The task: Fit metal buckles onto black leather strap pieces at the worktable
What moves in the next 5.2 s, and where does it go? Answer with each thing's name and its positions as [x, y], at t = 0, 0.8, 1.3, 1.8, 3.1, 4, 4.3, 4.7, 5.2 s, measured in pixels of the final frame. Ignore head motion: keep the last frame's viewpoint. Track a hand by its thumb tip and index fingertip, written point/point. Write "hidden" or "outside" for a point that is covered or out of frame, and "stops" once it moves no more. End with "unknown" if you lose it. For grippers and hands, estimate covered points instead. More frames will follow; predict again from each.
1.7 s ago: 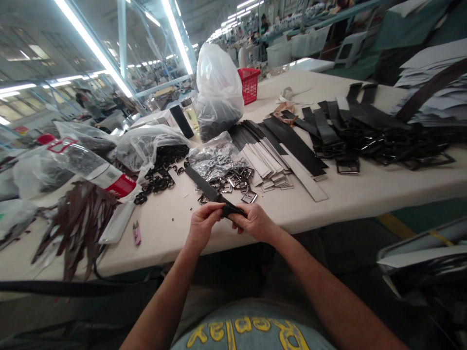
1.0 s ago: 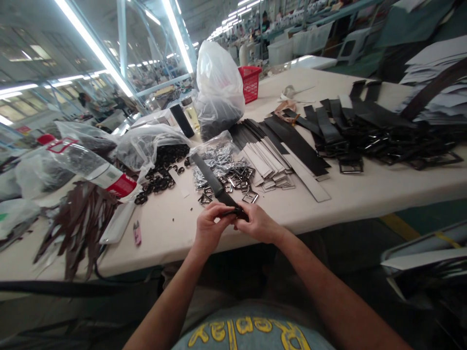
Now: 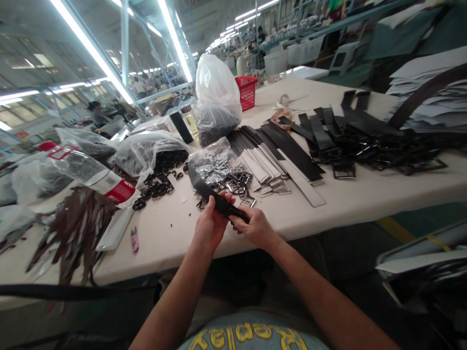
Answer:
black leather strap with buckle: [217, 200] [216, 206] [227, 178] [336, 96] [355, 120] stops
black leather strap: [296, 151] [296, 151] [296, 151] [296, 151] [280, 138] [275, 131] [221, 186] [219, 231] [235, 239]
left hand: [213, 195]/[223, 193] [230, 210]/[240, 206] [240, 213]/[244, 204] [245, 218]/[250, 211] [254, 225]/[261, 226] [253, 222]/[260, 222] [185, 205]/[213, 188] [179, 211]/[180, 214] [230, 236]/[233, 232]
right hand: [229, 217]/[231, 221] [241, 208]/[228, 214] [253, 181]/[252, 196] [369, 98]/[367, 112] [288, 158]/[297, 154] [280, 146]/[290, 139] [257, 217]/[260, 199] [273, 247]/[266, 231] [234, 240]/[234, 226]

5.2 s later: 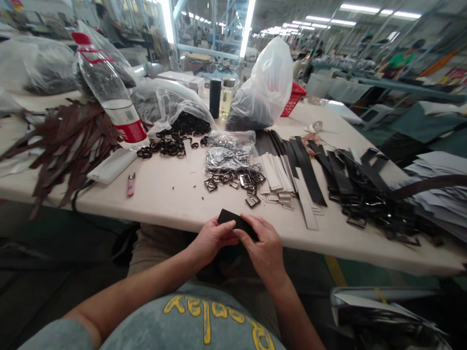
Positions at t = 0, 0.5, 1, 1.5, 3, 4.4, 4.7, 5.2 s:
black leather strap: [244, 228] [245, 236] [245, 236] [267, 217] [254, 216] [254, 230] [252, 231] [238, 236]
left hand: [237, 224]/[236, 221] [234, 226]/[236, 228] [240, 236]/[244, 234] [222, 208]/[226, 223] [237, 204]/[238, 204] [244, 210]/[252, 212] [245, 216]/[252, 218] [245, 234]/[242, 236]
right hand: [238, 228]/[241, 216] [237, 237]/[237, 227] [241, 236]/[239, 240] [263, 219]/[265, 219] [254, 218]/[252, 220] [247, 234]/[249, 229] [253, 237]/[252, 245] unknown

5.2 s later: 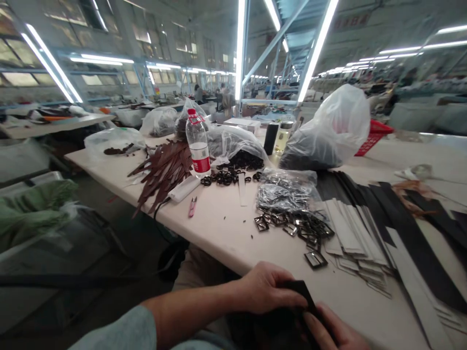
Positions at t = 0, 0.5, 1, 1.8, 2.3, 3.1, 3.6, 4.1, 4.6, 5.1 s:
black leather strap: [301, 306] [314, 298] [325, 291] [327, 290] [313, 288] [338, 302] [330, 298] [324, 298] [320, 299] [311, 285]
square metal buckle: [261, 224] [261, 224] [266, 224] [271, 233] [312, 266] [352, 304] [340, 306] [328, 301] [321, 293] [313, 285]
left hand: [310, 306]/[301, 306] [247, 208]/[246, 211] [263, 230]/[270, 227] [273, 224]/[267, 224] [309, 257]/[306, 258] [318, 269]/[316, 256] [332, 304]/[325, 282] [318, 292]/[312, 278] [316, 283]/[304, 270] [305, 274]/[301, 264]

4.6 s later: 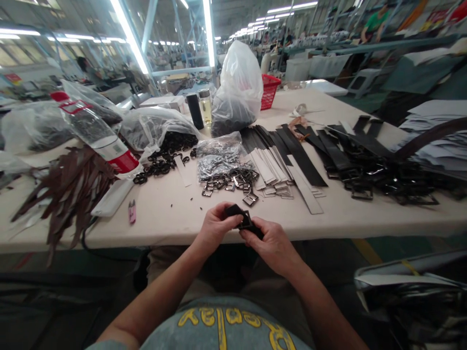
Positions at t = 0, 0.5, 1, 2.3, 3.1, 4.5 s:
black leather strap: [250, 225] [243, 219] [240, 220] [239, 229] [250, 241] [258, 188]
square metal buckle: [245, 221] [242, 218] [244, 220] [248, 219] [231, 230] [247, 224]
left hand: [243, 216]/[237, 211] [236, 214]/[235, 208] [237, 219]/[234, 220] [224, 224]/[243, 225] [229, 231]/[225, 232] [251, 217]/[249, 217]
right hand: [242, 230]/[245, 235] [242, 230]/[241, 234] [240, 229]/[240, 238] [245, 224]/[246, 235] [245, 245]/[252, 251] [247, 222]/[245, 220]

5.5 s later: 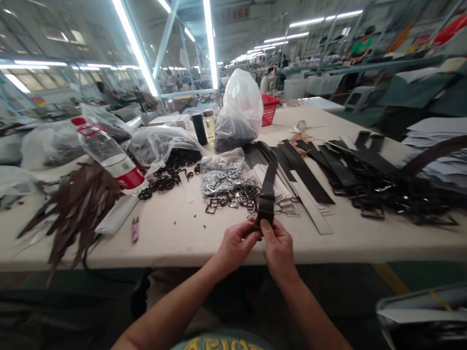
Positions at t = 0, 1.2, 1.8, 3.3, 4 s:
square metal buckle: [263, 230] [256, 222] [257, 223] stops
left hand: [261, 234]/[261, 235] [190, 177]/[190, 177] [192, 175]/[191, 173] [250, 214]/[248, 206] [253, 218]/[251, 211]
right hand: [261, 220]/[254, 219] [257, 222]/[256, 224] stops

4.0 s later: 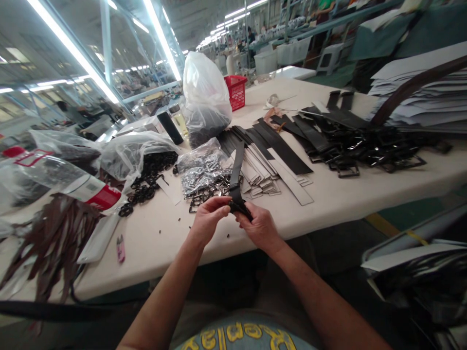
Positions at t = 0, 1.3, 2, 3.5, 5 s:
black leather strap: [236, 178] [234, 180] [226, 185] stops
left hand: [230, 208]/[229, 200] [240, 212]/[240, 214] [223, 188]/[231, 188] [240, 214]/[243, 204] [237, 211]/[240, 204]

